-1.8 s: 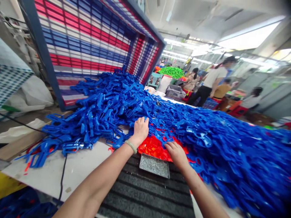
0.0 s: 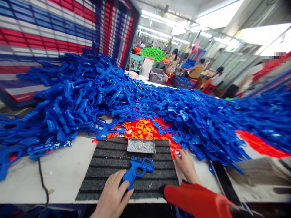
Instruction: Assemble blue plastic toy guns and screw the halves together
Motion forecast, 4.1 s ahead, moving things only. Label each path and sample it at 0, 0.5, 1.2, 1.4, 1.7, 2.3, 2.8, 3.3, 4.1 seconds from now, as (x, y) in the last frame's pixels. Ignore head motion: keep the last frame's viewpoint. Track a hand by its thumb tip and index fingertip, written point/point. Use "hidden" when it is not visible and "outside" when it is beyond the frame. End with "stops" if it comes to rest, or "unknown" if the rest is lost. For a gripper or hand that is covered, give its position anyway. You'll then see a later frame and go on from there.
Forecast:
blue toy gun half, open side up: (137, 169) (137, 168) (137, 169) (142, 167) (142, 168) (142, 168) (142, 163) (142, 162) (136, 166)
orange plastic trigger: hidden (174, 154) (183, 160) (165, 154) (146, 154) (139, 186) (139, 171) (139, 168) (138, 168)
left hand: (129, 188)/(129, 185) (129, 187)/(129, 185) (129, 187)/(129, 183) (139, 172)/(140, 164) (145, 156)/(148, 157) (140, 176)/(138, 174) (140, 174)/(142, 168) (139, 173)/(141, 169) (134, 182)/(137, 165)
right hand: (176, 153)/(175, 151) (175, 156)/(173, 155) (178, 158)/(179, 159) (165, 155)/(163, 154) (147, 158)/(146, 154) (144, 178)/(140, 177) (144, 168)/(142, 167) (144, 167)/(143, 169) (147, 165)/(145, 161)

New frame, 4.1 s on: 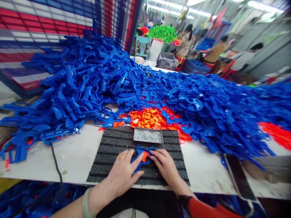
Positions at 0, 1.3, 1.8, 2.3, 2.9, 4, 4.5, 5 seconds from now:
blue toy gun half, open side up: (143, 156) (141, 173) (141, 173) hidden hidden hidden hidden hidden
blue toy gun cover half: (170, 114) (164, 118) (151, 154) (144, 159) (142, 158) stops
left hand: (141, 169)/(143, 154) (153, 129)/(157, 120) (148, 162)/(148, 152) (141, 179)/(136, 162) (139, 177)/(138, 163) (137, 178)/(138, 166) stops
right hand: (154, 154)/(152, 151) (168, 129)/(169, 129) (165, 155)/(161, 145) (155, 160)/(149, 151) (156, 159)/(150, 150) (155, 159)/(151, 150) (156, 159)/(152, 151) (155, 159)/(152, 152)

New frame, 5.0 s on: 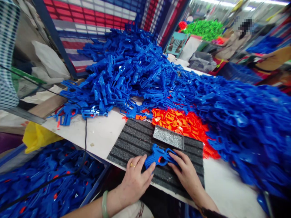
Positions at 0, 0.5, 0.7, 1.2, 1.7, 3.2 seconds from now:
orange plastic trigger: (160, 160) (160, 160) hidden hidden hidden (165, 165)
blue toy gun cover half: (158, 156) (159, 155) (160, 157) (162, 161) stops
left hand: (151, 173)/(155, 163) (151, 172)/(156, 164) (150, 172)/(155, 160) (152, 166)/(154, 159) (152, 167)/(155, 163) (160, 164)/(159, 159)
right hand: (171, 163)/(169, 154) (174, 157)/(173, 151) (174, 158)/(175, 155) (172, 167)/(172, 158) (172, 169)/(172, 160) (171, 163)/(171, 154)

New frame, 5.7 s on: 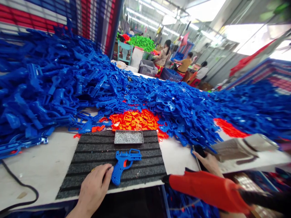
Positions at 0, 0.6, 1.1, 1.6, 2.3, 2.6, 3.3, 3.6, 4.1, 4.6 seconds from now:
left hand: (112, 171)/(111, 167) (111, 171)/(111, 166) (115, 152)/(117, 151) (124, 137)/(121, 139) (126, 133)/(124, 136) (121, 139)/(122, 143) (106, 171)/(111, 167) (105, 172)/(109, 165) (106, 175)/(109, 173) (110, 178)/(111, 180)

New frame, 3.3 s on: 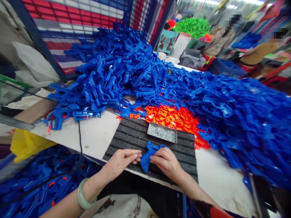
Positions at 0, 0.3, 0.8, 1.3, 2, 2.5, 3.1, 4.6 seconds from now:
left hand: (140, 155)/(142, 153) (140, 155)/(142, 151) (139, 158)/(140, 157) (142, 163)/(142, 164) (139, 164)/(145, 159) (154, 129)/(153, 130) (159, 128)/(156, 128) (147, 143)/(148, 144)
right hand: (153, 160)/(149, 158) (152, 161)/(149, 158) (154, 159)/(150, 156) (161, 134)/(161, 134) (167, 132)/(164, 130) (168, 128)/(167, 127) (168, 149)/(165, 148) (164, 133)/(164, 135)

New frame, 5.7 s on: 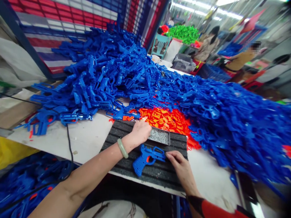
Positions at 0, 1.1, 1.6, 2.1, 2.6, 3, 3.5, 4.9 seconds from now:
red electric screwdriver: (230, 211) (236, 211) (226, 169) (214, 164) (217, 167) (236, 204) (236, 193) (199, 157)
left hand: (149, 132)/(147, 134) (152, 156)/(149, 156) (152, 163)/(153, 163) (152, 163)/(153, 163) (153, 163)/(152, 163) (155, 168)/(155, 168) (154, 170)/(154, 157) (141, 174)/(146, 163)
right hand: (167, 154)/(166, 156) (218, 196)/(228, 178) (200, 160)/(203, 151) (188, 158)/(189, 150) (192, 160)/(194, 150) (207, 196)/(202, 168) (201, 176)/(199, 158) (180, 153)/(182, 145)

